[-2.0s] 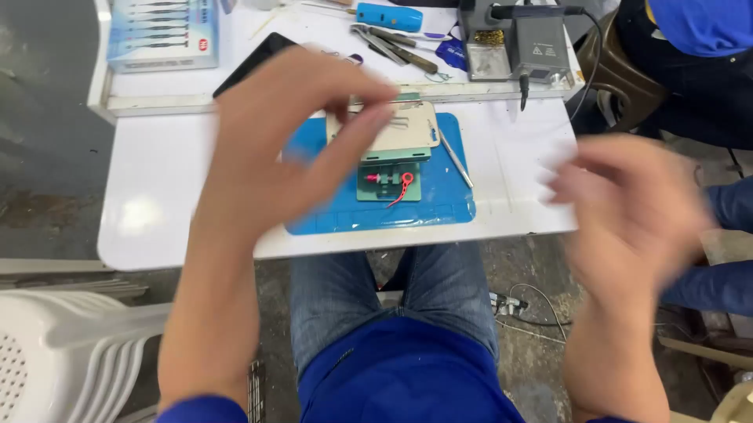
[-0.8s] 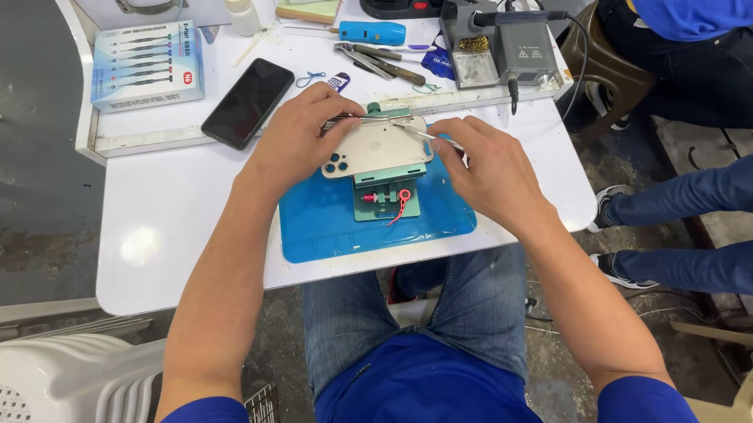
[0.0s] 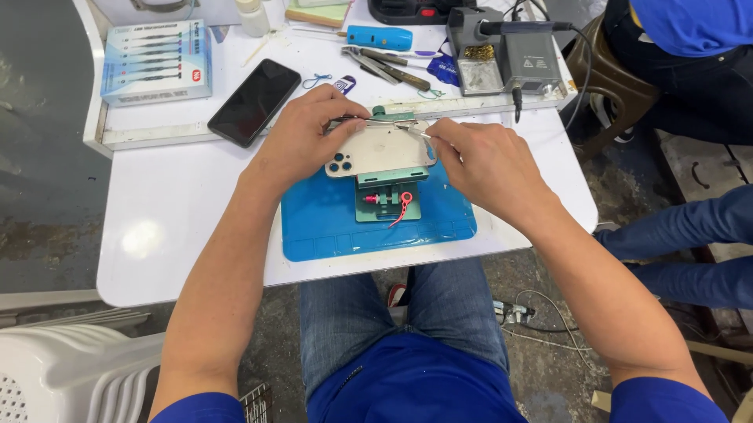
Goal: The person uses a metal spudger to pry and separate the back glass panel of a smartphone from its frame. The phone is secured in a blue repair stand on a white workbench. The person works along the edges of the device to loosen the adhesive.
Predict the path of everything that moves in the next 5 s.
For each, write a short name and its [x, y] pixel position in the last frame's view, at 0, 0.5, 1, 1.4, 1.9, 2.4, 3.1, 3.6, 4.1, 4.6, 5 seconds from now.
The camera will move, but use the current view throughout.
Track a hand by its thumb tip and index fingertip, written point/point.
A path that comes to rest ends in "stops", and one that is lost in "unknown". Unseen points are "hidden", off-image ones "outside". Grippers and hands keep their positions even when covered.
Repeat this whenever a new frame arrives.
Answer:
silver metal spudger blade: [435, 141] [429, 139] [432, 137] [433, 135] [438, 136] [443, 139] [440, 137] [438, 138] [433, 125] [432, 112] [438, 115]
right hand: [444, 141]/[436, 144] [443, 143]/[435, 149] [447, 136]/[436, 142] [446, 136]/[442, 151] [443, 137]/[432, 142] [444, 138]/[431, 136] [445, 138]/[431, 137] [444, 138]/[429, 137] [445, 135]/[433, 133] [440, 132]/[426, 119] [440, 133]/[426, 129]

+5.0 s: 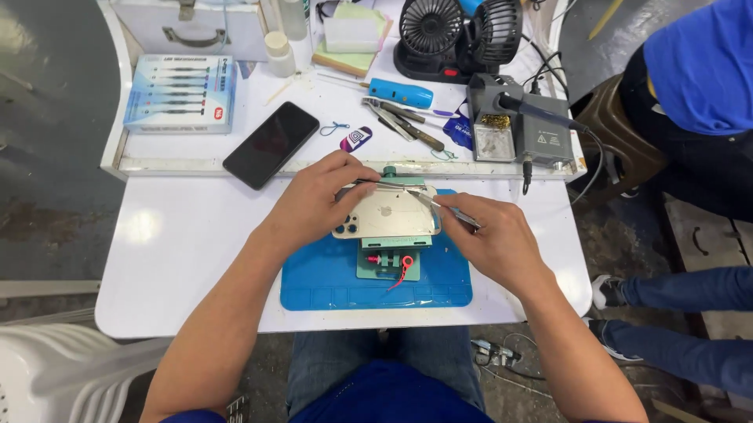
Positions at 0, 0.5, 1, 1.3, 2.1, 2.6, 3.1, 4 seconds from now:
silver metal spudger blade: [447, 209] [445, 215] [447, 221] [438, 218] [457, 222] [449, 220] stops
right hand: [447, 214]/[435, 206] [446, 219]/[434, 211] [443, 222]/[435, 217] [442, 222]/[432, 216] [456, 227]/[448, 219] [449, 224]/[439, 216] stops

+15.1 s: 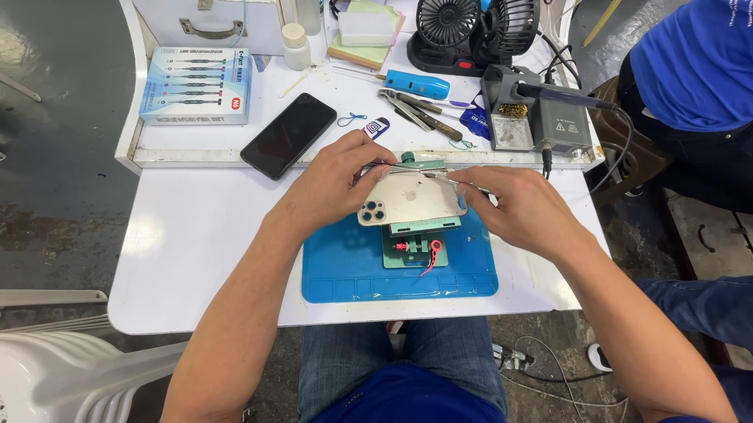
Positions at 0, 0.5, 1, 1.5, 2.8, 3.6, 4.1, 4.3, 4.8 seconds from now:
right hand: [467, 182]/[450, 175] [468, 191]/[450, 186] [467, 191]/[449, 187] [466, 195]/[449, 187] [466, 197]/[448, 184] [465, 197]/[448, 188] [463, 196]/[447, 184] [465, 196]/[452, 185] [466, 186]/[450, 175]

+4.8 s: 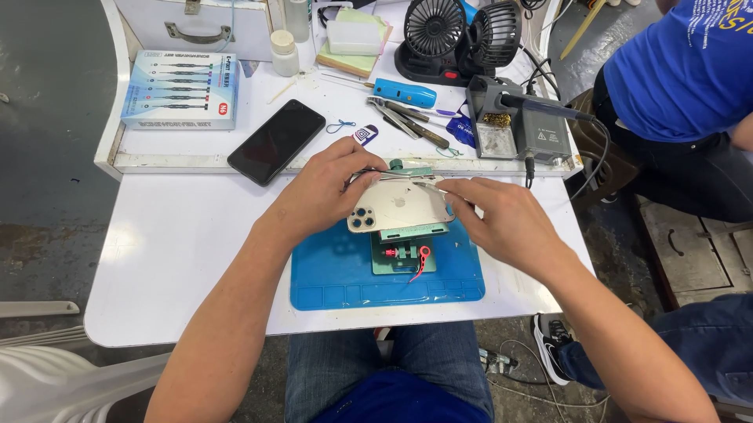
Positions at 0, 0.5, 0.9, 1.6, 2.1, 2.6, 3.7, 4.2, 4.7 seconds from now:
right hand: [455, 194]/[439, 183] [452, 194]/[437, 179] [452, 185]/[434, 176] stops

